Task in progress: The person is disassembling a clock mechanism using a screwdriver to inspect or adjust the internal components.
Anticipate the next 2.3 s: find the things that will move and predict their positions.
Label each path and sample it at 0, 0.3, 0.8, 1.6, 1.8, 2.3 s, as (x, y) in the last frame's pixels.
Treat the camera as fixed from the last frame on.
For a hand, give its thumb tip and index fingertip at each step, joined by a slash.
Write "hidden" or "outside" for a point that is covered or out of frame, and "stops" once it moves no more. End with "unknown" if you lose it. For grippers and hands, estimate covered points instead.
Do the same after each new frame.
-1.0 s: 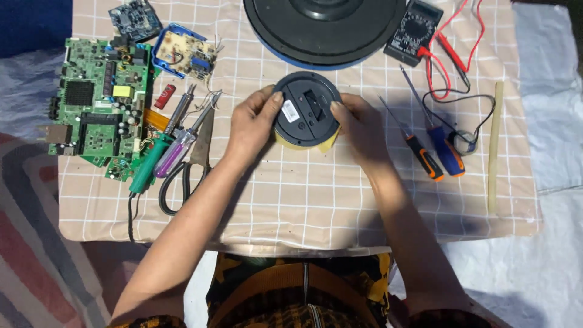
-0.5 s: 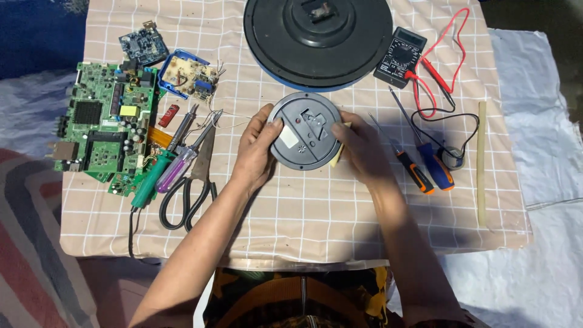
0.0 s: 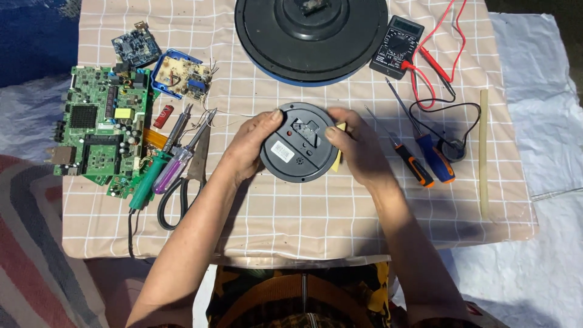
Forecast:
round yellow clock with black back: (300, 142) (295, 127) (297, 142) (304, 131) (306, 133) (305, 143)
left hand: (278, 110)/(286, 114) (272, 99)/(278, 110) (284, 129)/(278, 105) (287, 126)/(276, 109) (293, 135)/(280, 114) (294, 139)/(280, 114)
right hand: (326, 129)/(330, 108) (314, 142)/(322, 116) (317, 160)/(328, 117) (312, 140)/(319, 118) (318, 145)/(328, 124) (315, 155)/(328, 133)

